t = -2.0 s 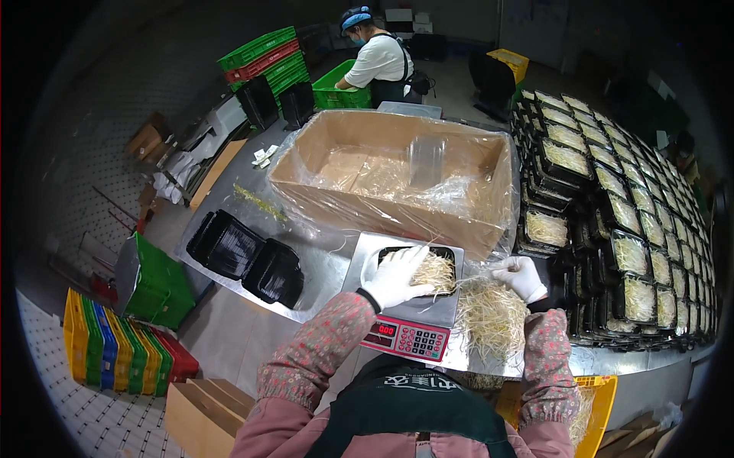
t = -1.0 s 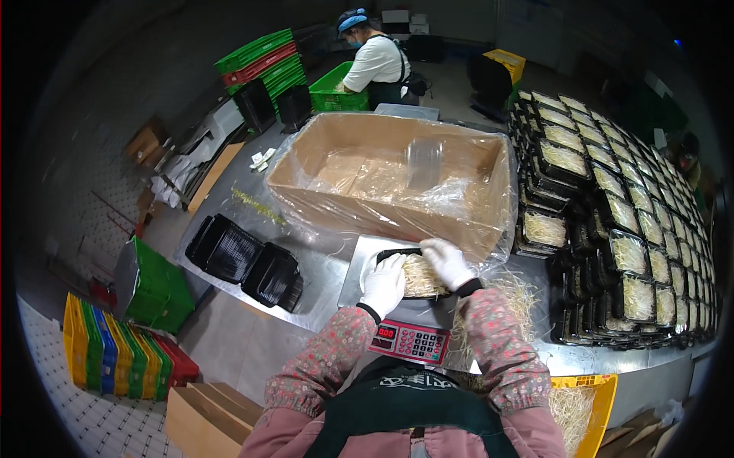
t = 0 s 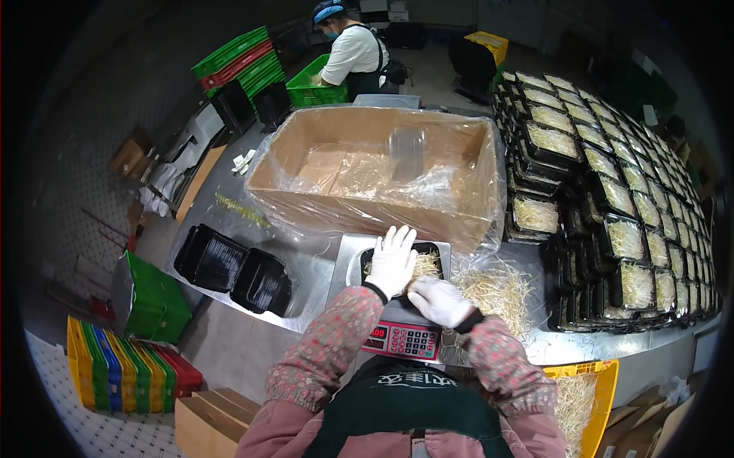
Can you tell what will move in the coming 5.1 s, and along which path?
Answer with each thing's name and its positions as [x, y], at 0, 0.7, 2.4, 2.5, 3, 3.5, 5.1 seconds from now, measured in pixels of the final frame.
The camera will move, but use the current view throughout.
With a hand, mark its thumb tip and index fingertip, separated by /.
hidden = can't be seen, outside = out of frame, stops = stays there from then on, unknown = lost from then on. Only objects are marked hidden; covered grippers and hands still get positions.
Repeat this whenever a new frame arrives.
black plastic tray: [403, 268] [403, 268] [403, 268] [403, 268] [405, 271] [401, 269] [541, 202]
clear plastic lid: hidden hidden [476, 167] [474, 174] [403, 270] [399, 268] [542, 200]
left hand: [411, 254]/[410, 234] [410, 252]/[404, 229] [376, 268]/[373, 246] [339, 258]/[330, 237] [368, 259]/[363, 255] [372, 254]/[373, 252] [368, 269]/[347, 249]
right hand: [415, 295]/[419, 294] [464, 260]/[468, 258] [491, 149]/[492, 147] [489, 158]/[490, 146] [436, 250]/[439, 236] [430, 241]/[431, 243] [554, 221]/[547, 224]

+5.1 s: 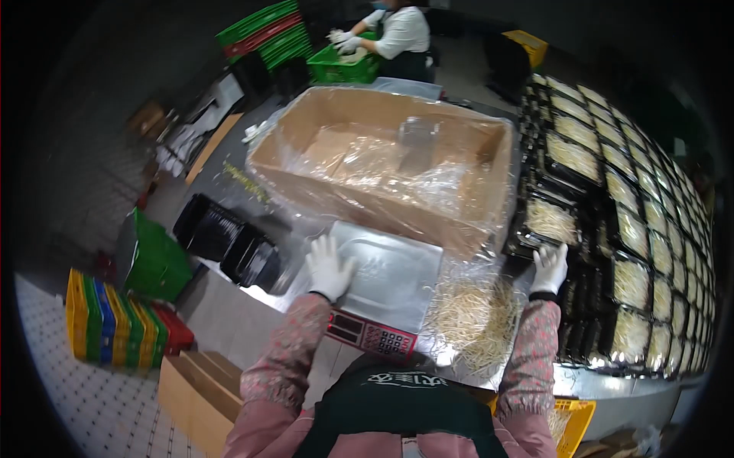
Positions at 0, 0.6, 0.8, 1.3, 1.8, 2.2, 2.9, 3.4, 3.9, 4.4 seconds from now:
black plastic tray: [251, 258] [252, 256] [258, 258] [444, 243] [497, 294] stops
left hand: [355, 262]/[337, 238] [280, 257]/[264, 247] [260, 268]/[256, 265] [417, 278]/[421, 275] [491, 348]/[512, 336] [489, 449]/[523, 450] outside outside [510, 437]/[522, 449] [485, 428]/[497, 435]
right hand: [560, 244]/[553, 245] [547, 301]/[546, 295] [522, 289]/[521, 283] [534, 406]/[532, 405] outside outside outside outside outside [470, 445]/[500, 437]

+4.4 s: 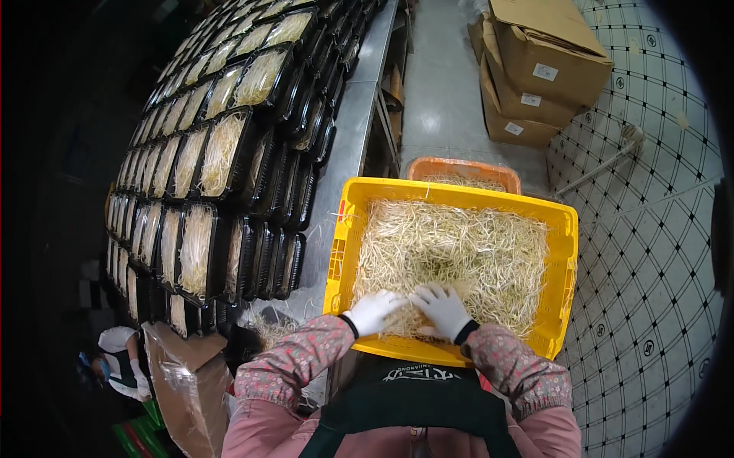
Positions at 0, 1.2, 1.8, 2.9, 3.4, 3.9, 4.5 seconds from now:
black plastic tray: [243, 347] [243, 347] [243, 347] [243, 347] [247, 343] [241, 400] [250, 416]
handful of bean sprouts: hidden hidden [474, 248] [432, 265] [433, 291] [240, 414] [245, 428]
left hand: [395, 321]/[407, 302] [414, 291]/[438, 243] [401, 294]/[427, 282] [238, 364]/[220, 369] [251, 351]/[247, 351] [243, 406]/[222, 404] [255, 421]/[234, 415]
right hand: [421, 332]/[412, 296] [439, 307]/[452, 254] [469, 266]/[473, 246] [438, 282]/[439, 251] [453, 261]/[446, 256] [248, 395]/[236, 391] [267, 419]/[237, 411]

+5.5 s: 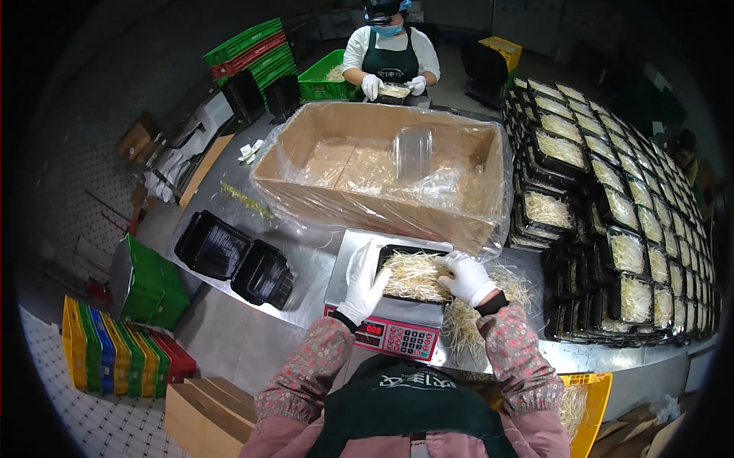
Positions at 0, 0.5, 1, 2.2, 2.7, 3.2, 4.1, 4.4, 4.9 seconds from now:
left hand: [389, 274]/[375, 241] [417, 284]/[420, 262] [372, 262]/[369, 244] [374, 252]/[379, 235] [408, 275]/[409, 252] [393, 265]/[394, 243] [394, 264]/[391, 236] [397, 267]/[391, 237] [424, 284]/[428, 260]
right hand: [441, 277]/[438, 259] [414, 280]/[429, 254] [478, 316]/[497, 282] [417, 275]/[426, 251] [443, 289]/[448, 265] [512, 275]/[513, 278] [421, 282]/[423, 257] [451, 291]/[457, 232] [466, 277]/[468, 273]

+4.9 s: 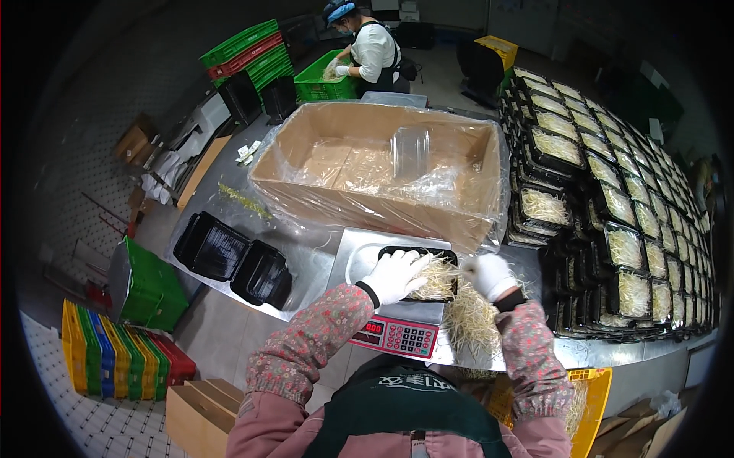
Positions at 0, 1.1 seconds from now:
right hand: [464, 274]/[465, 270] [431, 275]/[431, 255]

